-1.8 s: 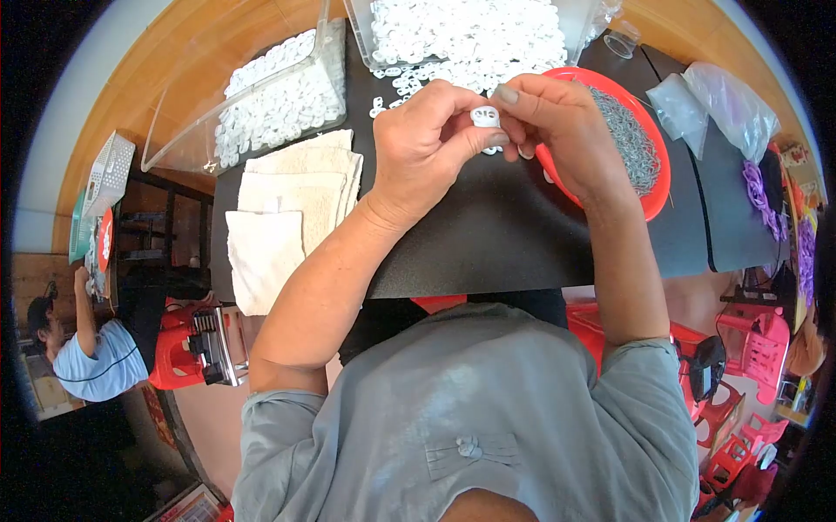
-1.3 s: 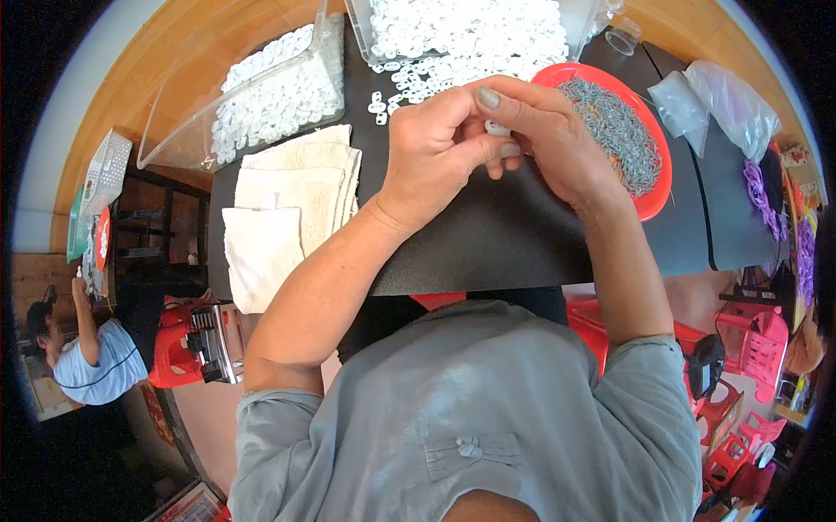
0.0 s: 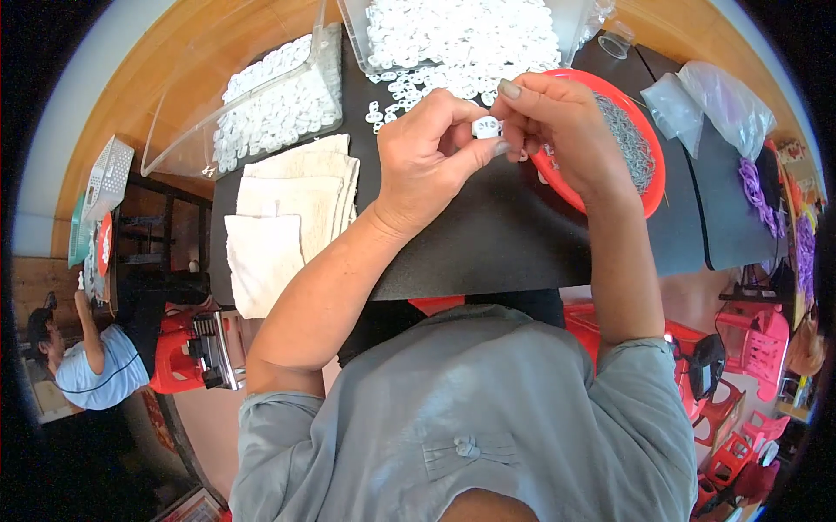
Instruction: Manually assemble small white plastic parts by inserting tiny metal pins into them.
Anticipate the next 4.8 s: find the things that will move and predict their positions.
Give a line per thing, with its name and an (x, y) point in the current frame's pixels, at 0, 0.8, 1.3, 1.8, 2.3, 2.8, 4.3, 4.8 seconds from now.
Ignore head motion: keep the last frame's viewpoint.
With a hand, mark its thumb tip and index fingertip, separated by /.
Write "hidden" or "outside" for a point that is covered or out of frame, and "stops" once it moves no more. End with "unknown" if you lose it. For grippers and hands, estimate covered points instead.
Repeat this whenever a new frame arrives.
white oval plastic buckle assembly: (486, 128) (474, 116) (467, 109) (470, 106) (475, 111) hidden (476, 108) (438, 132)
left hand: (495, 144)/(481, 126) (488, 122)/(478, 120) (454, 103)/(463, 110) (452, 105)/(460, 110) (460, 107)/(464, 115) (471, 125)/(463, 133) (460, 92)/(480, 121) (434, 90)/(448, 99)
right hand: (508, 90)/(498, 116) (500, 109)/(494, 122) (484, 115)/(481, 98) (483, 110)/(479, 108) (489, 112)/(483, 115) (478, 119)/(477, 121) (485, 107)/(479, 99) (480, 107)/(473, 103)

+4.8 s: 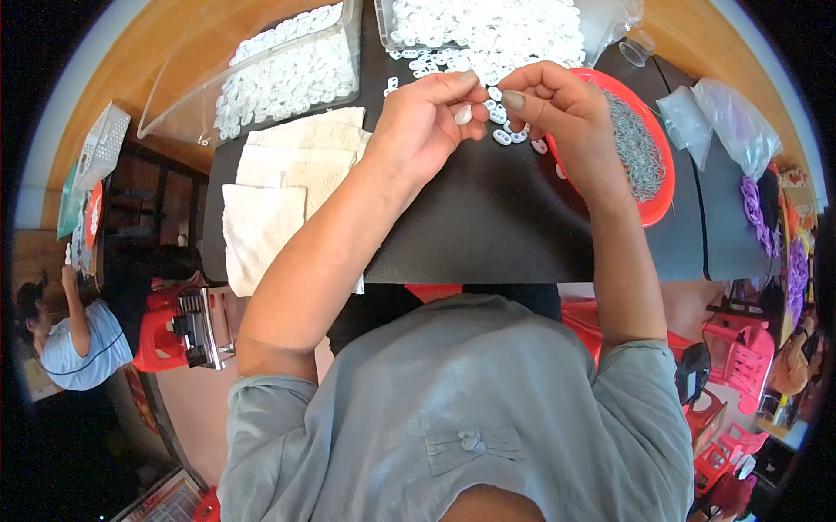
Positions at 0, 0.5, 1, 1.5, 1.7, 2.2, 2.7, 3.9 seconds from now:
white oval plastic buckle assembly: (462, 115) (474, 110) (505, 89) (506, 89) (506, 95) (513, 95) (513, 101) (507, 101)
left hand: (463, 72)/(476, 82) (444, 46)/(481, 62) (479, 72)/(494, 79) (496, 90)/(496, 93) (500, 95)/(496, 103) (518, 118)/(504, 92) (518, 120)/(511, 98) (516, 117)/(501, 113)
right hand: (512, 95)/(504, 90) (506, 100)/(498, 81) (515, 95)/(511, 88) (524, 87)/(514, 84) (524, 82)/(512, 79) (529, 84)/(517, 95) (533, 88)/(522, 101) (524, 96)/(519, 105)

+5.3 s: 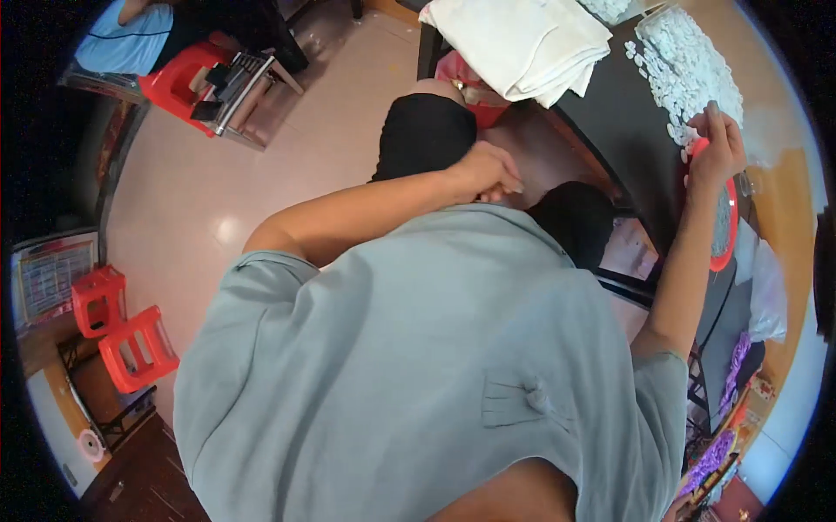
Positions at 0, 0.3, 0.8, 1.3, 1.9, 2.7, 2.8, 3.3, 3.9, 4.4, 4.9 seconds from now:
white oval plastic buckle assembly: hidden hidden hidden hidden hidden (601, 234) (638, 134) hidden hidden hidden hidden
left hand: (521, 189)/(518, 186) (502, 136)/(505, 140) (493, 163)/(488, 154) (497, 175)/(491, 168) (495, 193)/(497, 184) (613, 227)/(606, 221) (641, 141)/(636, 132) (638, 96)/(651, 80) (655, 106)/(659, 96) (658, 86)/(655, 77) (662, 84)/(657, 75)
right hand: (710, 107)/(705, 109) (733, 109)/(728, 111) (728, 167)/(724, 162) (678, 153)/(676, 158) (652, 148)/(657, 159) (636, 158)/(650, 162) (635, 157)/(650, 162) (638, 154)/(649, 160) (711, 209)/(718, 208) (712, 212)/(718, 207) (667, 200)/(681, 197)

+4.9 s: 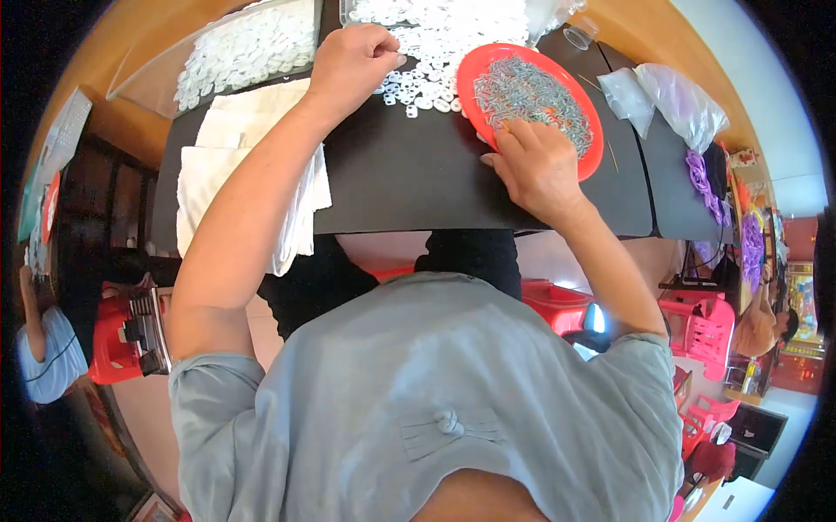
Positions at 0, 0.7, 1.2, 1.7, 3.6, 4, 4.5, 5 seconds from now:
white oval plastic cap: (494, 129) (494, 129) (476, 138) stops
tiny metal pin: hidden hidden hidden hidden (568, 111) (568, 114) (459, 69) (428, 51)
left hand: (400, 60)/(390, 54) (408, 120)/(393, 107) (408, 119)/(396, 107) (407, 123)/(397, 111) (400, 115)/(408, 111) (413, 115)/(414, 105) (444, 80)/(450, 89) (418, 49)/(422, 62)
right hand: (498, 159)/(507, 145) (521, 141)/(531, 132) (491, 148)/(484, 136) (478, 102)/(471, 94) (573, 115)/(567, 114) (574, 115)/(569, 110) (474, 67)/(467, 64) (441, 50)/(435, 47)

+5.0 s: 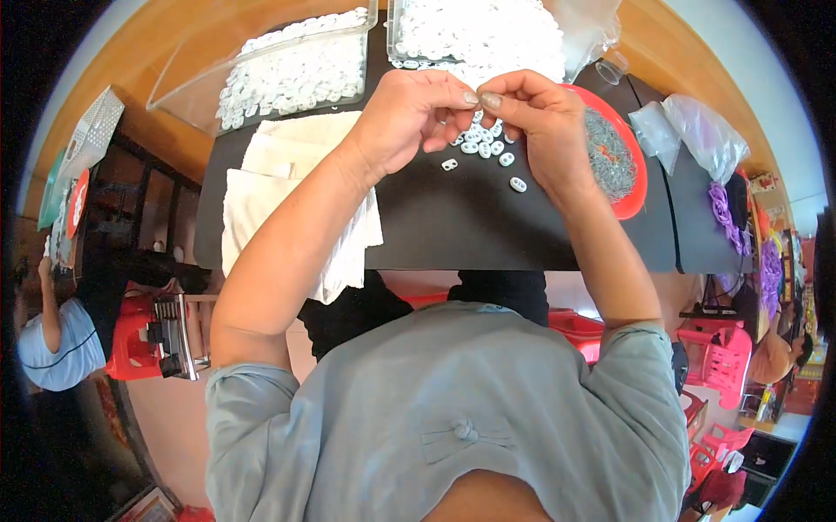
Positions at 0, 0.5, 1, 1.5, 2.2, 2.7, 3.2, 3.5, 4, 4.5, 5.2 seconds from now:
small white slotted plastic insert: (449, 164) (449, 164) (461, 152) (472, 139) (478, 107) (482, 106) (479, 102) (477, 99) (481, 102) (479, 107) hidden
tiny metal pin: (478, 97) (471, 105) (497, 99) (492, 105) (480, 108) (484, 105) (481, 103) (479, 102) (484, 105) (482, 106) hidden
left hand: (470, 95)/(472, 107) (466, 99)/(468, 111) (447, 160)/(440, 152) (465, 140)/(458, 140) (471, 103)/(471, 111) (473, 102)/(470, 112) (472, 104)/(468, 112) (468, 89)/(468, 100) (473, 97)/(475, 110) (472, 105)/(471, 115) (473, 114)/(462, 124)
right hand: (491, 96)/(484, 93) (485, 106)/(481, 99) (510, 100)/(511, 101) (502, 110)/(502, 104) (487, 111)/(488, 108) (493, 105)/(492, 106) (486, 105)/(484, 103) (487, 107)/(489, 102) (494, 109)/(493, 100) (492, 108)/(491, 100) (485, 113)/(488, 110)

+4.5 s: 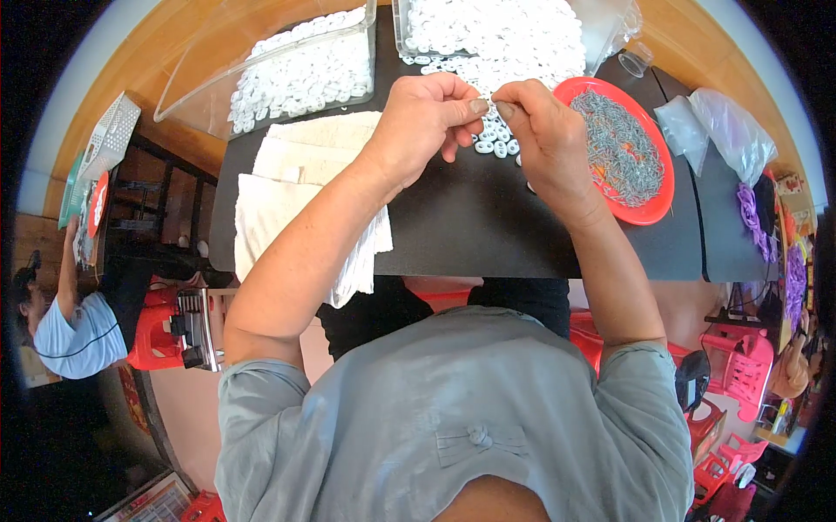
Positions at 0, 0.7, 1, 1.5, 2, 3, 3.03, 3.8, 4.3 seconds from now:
white oval plastic cap: (530, 187) (530, 187) (530, 187) (530, 187) (530, 188) (412, 125) (412, 125) (491, 76) (485, 86)
small white slotted plastic insert: (490, 104) hidden hidden hidden hidden hidden hidden (469, 86) (472, 88)
left hand: (483, 102)/(483, 113) (485, 111)/(474, 123) (477, 115)/(467, 122) (481, 101)/(474, 109) (490, 104)/(487, 116) (418, 60)/(433, 67) (418, 61)/(431, 67) (465, 85)/(466, 99) (464, 90)/(465, 102)
right hand: (505, 105)/(503, 96) (499, 111)/(502, 107) (490, 113)/(493, 111) (548, 137)/(546, 130) (540, 185)/(540, 177) (425, 126)/(425, 119) (424, 127)/(424, 120) (501, 76)/(493, 74) (494, 82)/(486, 79)

